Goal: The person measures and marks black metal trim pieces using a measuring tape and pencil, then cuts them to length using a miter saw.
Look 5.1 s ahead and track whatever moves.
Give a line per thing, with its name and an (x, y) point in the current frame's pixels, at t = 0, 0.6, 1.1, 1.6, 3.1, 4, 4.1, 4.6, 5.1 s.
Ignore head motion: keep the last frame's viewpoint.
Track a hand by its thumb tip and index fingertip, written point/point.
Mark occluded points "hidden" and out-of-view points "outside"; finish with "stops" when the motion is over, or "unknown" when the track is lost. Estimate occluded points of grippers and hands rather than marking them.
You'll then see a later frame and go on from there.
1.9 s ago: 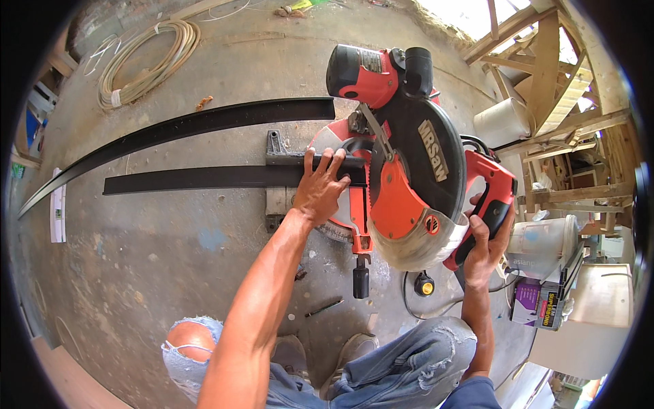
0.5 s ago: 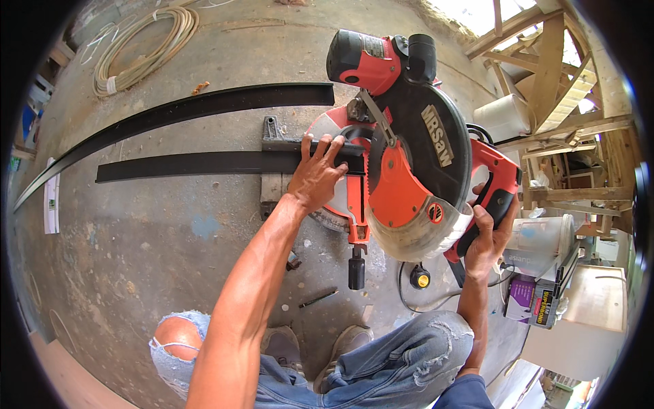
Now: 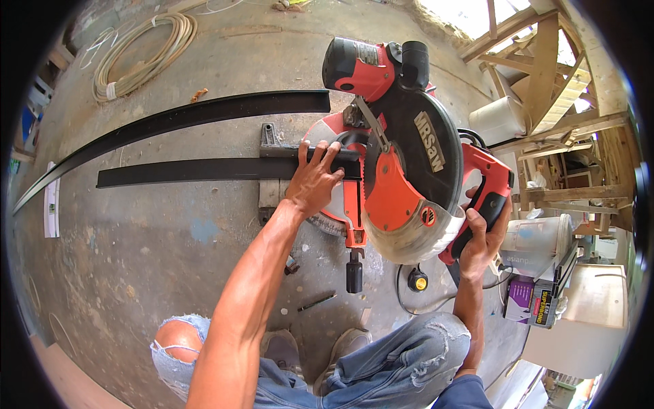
right hand: (473, 209)/(501, 181) (472, 211)/(499, 183) (470, 212)/(496, 185) (481, 201)/(498, 178) (524, 143)/(485, 159) (525, 141)/(487, 156) (526, 141)/(487, 156) (525, 144)/(485, 159) (523, 146)/(484, 161)

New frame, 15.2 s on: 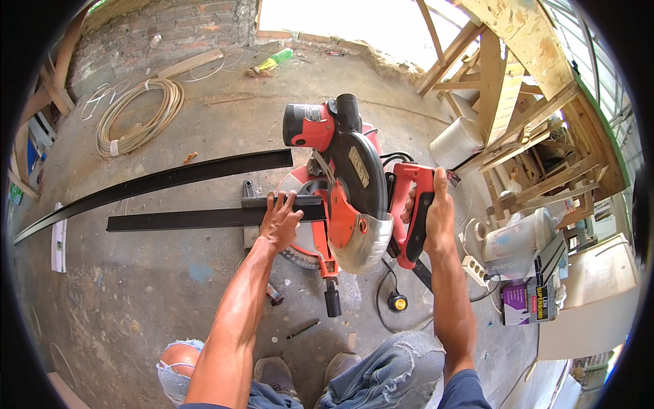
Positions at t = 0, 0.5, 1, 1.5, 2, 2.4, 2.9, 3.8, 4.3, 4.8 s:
short black metal trim piece: (215, 218) (216, 218) (215, 219) (215, 217) (221, 218) (226, 219) (204, 211) (91, 200) (131, 228) (188, 203)
red and black miter saw: (350, 197) (345, 207) (348, 203) (345, 208) (356, 171) (360, 175) (351, 170) stops
black and yellow tape measure: (398, 303) (398, 303) (398, 303) (398, 303) (398, 303) (398, 303) (398, 303) (414, 290) (374, 241) (274, 218)
left hand: (294, 225)/(299, 217) (295, 227)/(299, 216) (293, 225)/(298, 216) (293, 226)/(297, 215) (287, 224)/(291, 213) (279, 224)/(286, 209) (184, 211)/(179, 226) (93, 193)/(78, 190) (159, 205)/(147, 192) (236, 217)/(232, 201)
right hand: (447, 169)/(412, 194) (433, 227)/(398, 235) (443, 186)/(408, 206) (435, 213)/(398, 227) (406, 102)/(400, 116) (403, 91)/(394, 103) (419, 242)/(414, 235) (405, 298)/(419, 280) (360, 271)/(370, 205) (249, 254)/(260, 177)

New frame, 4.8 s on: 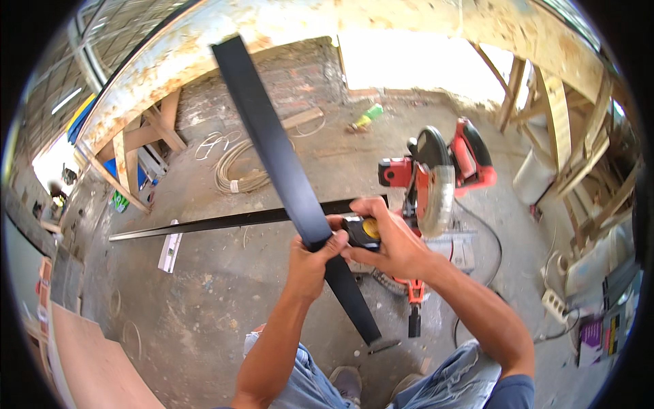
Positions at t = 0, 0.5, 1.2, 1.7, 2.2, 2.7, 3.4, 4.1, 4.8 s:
short black metal trim piece: (309, 223) (310, 228) (334, 252) (331, 250) (300, 262) (296, 262) stops
black and yellow tape measure: (364, 233) (455, 295) (425, 306) (424, 313) (468, 308) (471, 303) stops
left hand: (340, 233)/(338, 224) (335, 229)/(335, 228) (327, 263)/(363, 262) (323, 256)/(362, 260) (226, 233)/(262, 230) (209, 229)/(234, 228) stops
right hand: (346, 256)/(356, 208) (449, 309)/(451, 287) (419, 306)/(414, 298) (418, 312)/(417, 301) (457, 316)/(459, 295) (456, 314)/(460, 288) (457, 311)/(463, 289) stops

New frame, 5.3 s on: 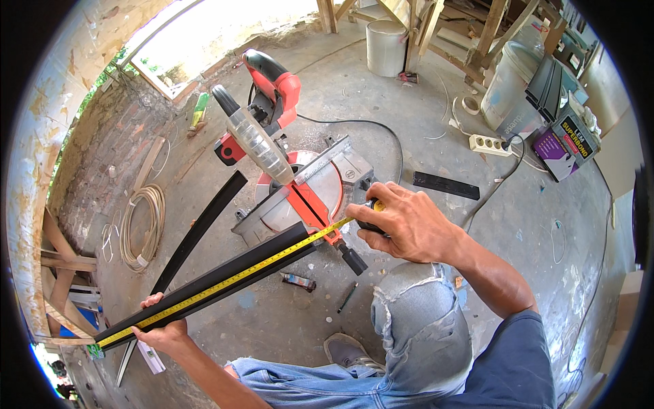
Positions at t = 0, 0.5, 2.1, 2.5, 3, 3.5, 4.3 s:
short black metal trim piece: (206, 289) (213, 291) (231, 253) (153, 278) (201, 237) (221, 236) (201, 243)
black and yellow tape measure: (374, 216) (393, 230) (428, 243) hidden hidden hidden hidden
left hand: (131, 321)/(144, 304) (156, 311)/(176, 290) (201, 273)/(208, 267) (151, 270)/(152, 272) (254, 251)/(242, 253) (274, 255)/(244, 245) (259, 266)/(234, 249)
right hand: (363, 236)/(352, 210) (391, 243)/(378, 226) (286, 228)/(285, 219) (300, 271)/(287, 261) (209, 298)/(178, 234) (208, 277)/(196, 245) (199, 298)/(188, 231)

